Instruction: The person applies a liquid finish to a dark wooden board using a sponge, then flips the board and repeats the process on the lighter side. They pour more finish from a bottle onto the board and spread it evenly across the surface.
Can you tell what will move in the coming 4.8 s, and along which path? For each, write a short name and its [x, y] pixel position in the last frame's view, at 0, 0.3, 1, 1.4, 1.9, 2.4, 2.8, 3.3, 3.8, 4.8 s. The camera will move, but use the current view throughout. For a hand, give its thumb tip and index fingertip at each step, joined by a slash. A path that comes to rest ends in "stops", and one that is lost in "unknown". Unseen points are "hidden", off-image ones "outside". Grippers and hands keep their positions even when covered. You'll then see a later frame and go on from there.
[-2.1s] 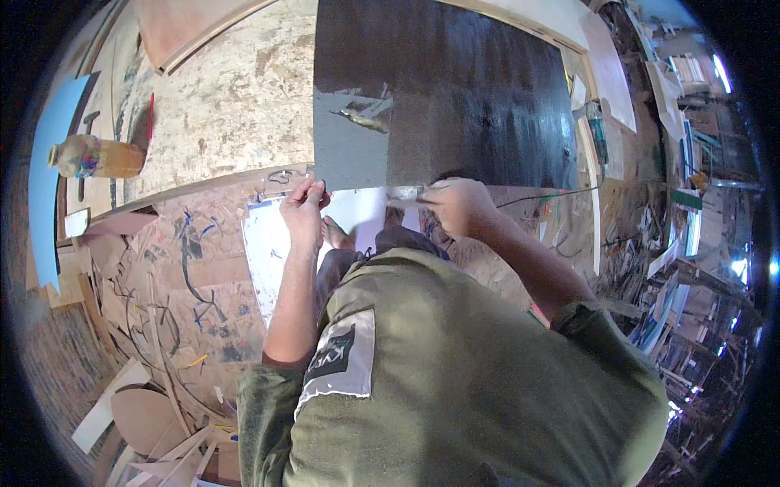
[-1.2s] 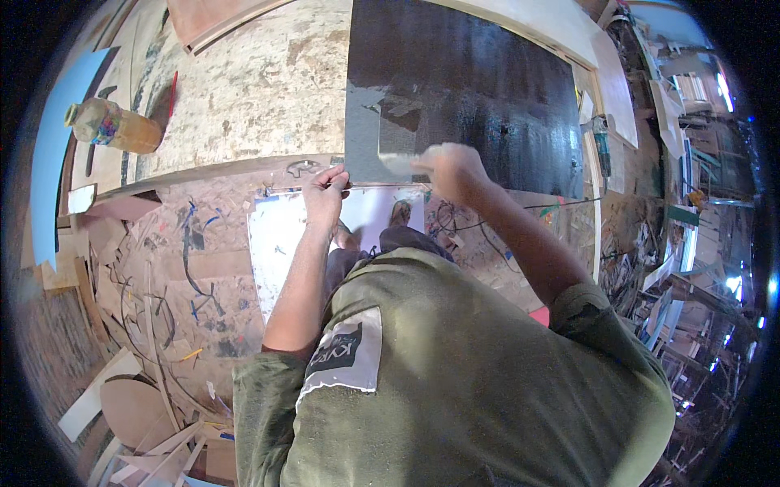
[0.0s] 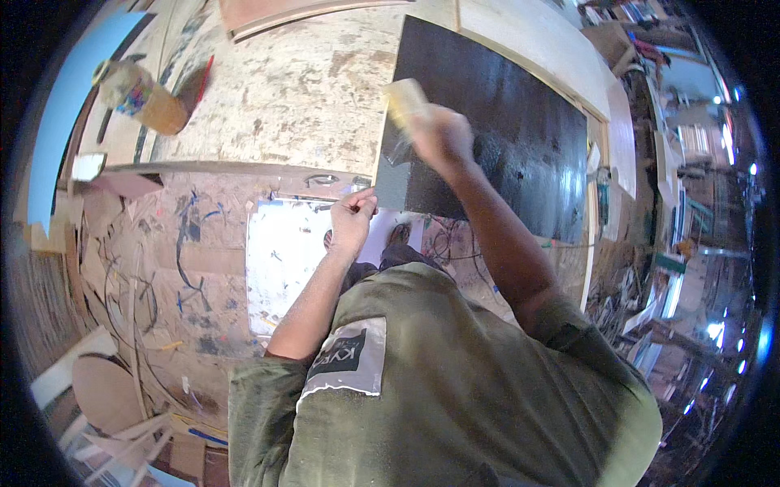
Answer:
dark laminate sheet: [492, 131] [489, 128] [489, 136] [493, 139] [487, 137] [487, 137] [495, 132] [497, 135] [494, 136] [509, 141]
flat square spreader: [408, 103] [428, 114] [416, 124] [422, 152] [402, 192] [382, 214] [414, 105] [411, 95] [394, 183] [447, 131]
left hand: [373, 199]/[372, 190] [372, 202]/[372, 193] [372, 201]/[374, 200] [369, 201]/[373, 202] [344, 225]/[347, 223] [317, 228]/[320, 227] [361, 207]/[368, 206] [370, 208]/[374, 208] [345, 210]/[352, 209] [359, 208]/[365, 207]
right hand: [414, 120]/[421, 117] [450, 127]/[445, 120] [434, 141]/[427, 133] [433, 170]/[433, 167] [430, 200]/[418, 195] [403, 227]/[402, 224] [436, 117]/[427, 105] [433, 105]/[416, 94] [422, 194]/[405, 184] [469, 144]/[459, 132]

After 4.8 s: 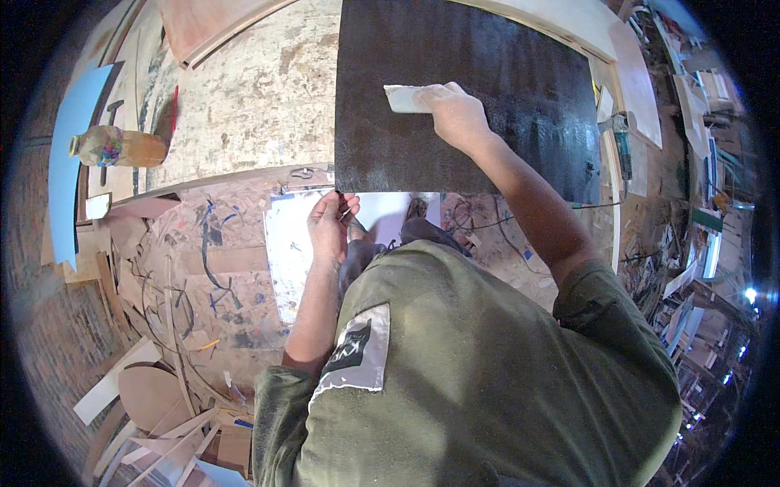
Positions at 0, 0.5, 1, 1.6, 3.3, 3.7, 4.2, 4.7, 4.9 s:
dark laminate sheet: [475, 95] [471, 99] [473, 104] [476, 99] [477, 112] [475, 102] [473, 104] [469, 109] [469, 102]
flat square spreader: [409, 99] [401, 120] [405, 207] [447, 90] [484, 146] [499, 194] [518, 106] [515, 185] [531, 206]
left hand: [332, 196]/[340, 194] [333, 195]/[341, 194] [331, 194]/[339, 192] [363, 197]/[370, 198] [419, 197]/[424, 200] [420, 193]/[424, 194] [451, 197]/[455, 197] stops
right hand: [437, 107]/[424, 97] [435, 126]/[421, 121] [436, 216]/[426, 204] [480, 101]/[460, 93] [510, 158]/[500, 152] [519, 202]/[521, 196] [541, 119]/[529, 108] [538, 197]/[530, 189] [540, 217]/[537, 210]

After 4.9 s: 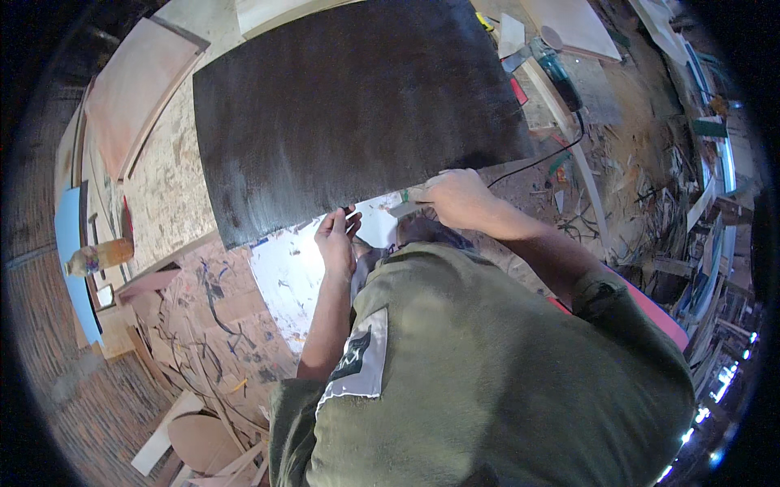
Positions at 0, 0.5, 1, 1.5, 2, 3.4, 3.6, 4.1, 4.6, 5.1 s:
flat square spreader: [422, 194] [435, 119] [423, 90] [381, 119] [390, 143] [574, 186] [576, 185] [575, 178] [574, 176] [565, 143]
plastic bottle of amber liquid: [100, 257] [100, 257] [100, 257] [100, 257] [105, 257] [438, 10] [435, 9] [437, 10] [440, 19] [438, 42]
left hand: [339, 211]/[346, 210] [348, 213]/[352, 211] [233, 287]/[234, 286] [118, 252]/[108, 279] [110, 250]/[103, 263] [421, 11]/outside [417, 10]/outside [409, 16]/outside [410, 32]/[420, 6] [415, 62]/[412, 30]
right hand: [438, 203]/[433, 195] [458, 130]/[446, 118] [441, 101]/[433, 95] [399, 125]/[398, 119] [403, 151]/[405, 145] [578, 192]/[570, 187] [581, 192]/[574, 186] [581, 185]/[573, 179] [582, 182]/[574, 179] [566, 154]/[558, 148]

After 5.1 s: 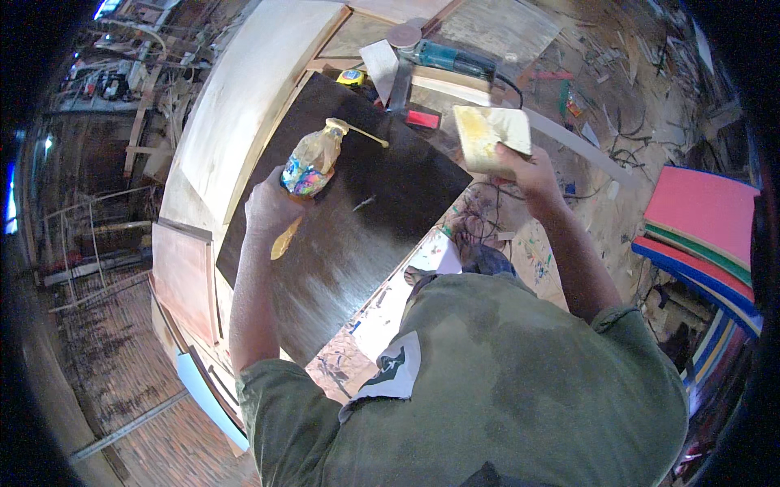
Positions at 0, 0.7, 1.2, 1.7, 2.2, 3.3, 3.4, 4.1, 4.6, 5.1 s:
flat square spreader: [492, 139] [372, 183] [411, 174] [388, 150] [378, 147] [468, 179] [474, 182] [384, 140] [417, 136] [373, 128]
plastic bottle of amber liquid: [305, 178] [231, 282] [226, 369] [232, 352] stops
left hand: [310, 200]/[292, 173] [260, 285]/[239, 269] [230, 356]/[224, 362] [238, 341]/[227, 351] [326, 349]/[340, 348] [382, 288]/[389, 286] [382, 288]/[389, 285] [369, 307]/[374, 302] stops
right hand: [497, 154]/[492, 147] [400, 188]/[390, 177] [423, 203]/[426, 174] [410, 153]/[397, 146] [398, 130]/[381, 139] [492, 168]/[472, 174] [501, 170]/[482, 177] [402, 118]/[386, 127] [428, 111]/[415, 124] [397, 127]/[396, 124]

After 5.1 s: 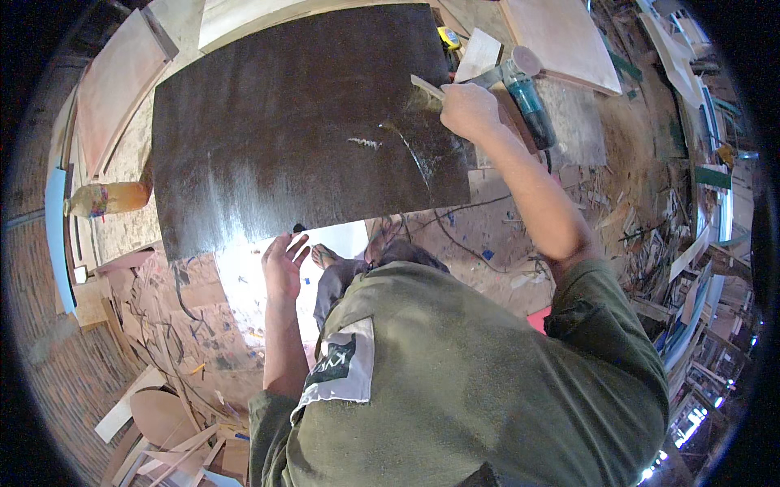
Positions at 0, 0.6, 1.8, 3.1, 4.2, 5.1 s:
dark laminate sheet: [305, 122] [305, 121] [313, 119] [297, 115] [176, 55] outside
flat square spreader: [429, 89] [415, 221] [347, 200] [382, 181] [513, 213] [342, 161]
left hand: [282, 236]/[290, 233] [286, 234]/[295, 233] [239, 245]/[245, 243] [206, 243]/[206, 249] [55, 157]/[71, 121] unknown
right hand: [449, 108]/[449, 104] [450, 223]/[433, 213] [375, 205]/[368, 196] [392, 204]/[407, 189] [519, 220]/[518, 211] [366, 181]/[359, 164]

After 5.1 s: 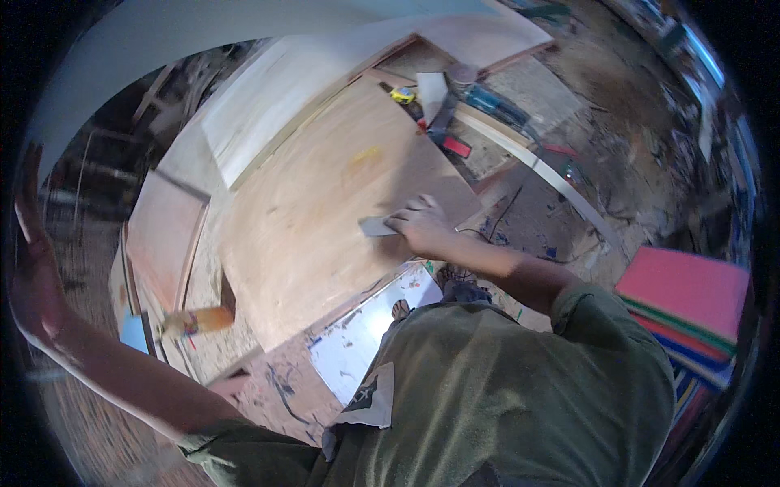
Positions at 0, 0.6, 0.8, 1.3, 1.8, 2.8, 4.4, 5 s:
dark laminate sheet: [361, 40] outside [614, 53] [709, 305] [685, 443] hidden [680, 440] [671, 431]
flat square spreader: [380, 225] [539, 369] [518, 411] [507, 454] [488, 476] outside hidden hidden
right hand: [405, 232]/[394, 222] [533, 378]/[536, 376] [509, 416]/[508, 417] [496, 461]/[496, 458] [482, 478]/[481, 476] outside outside outside

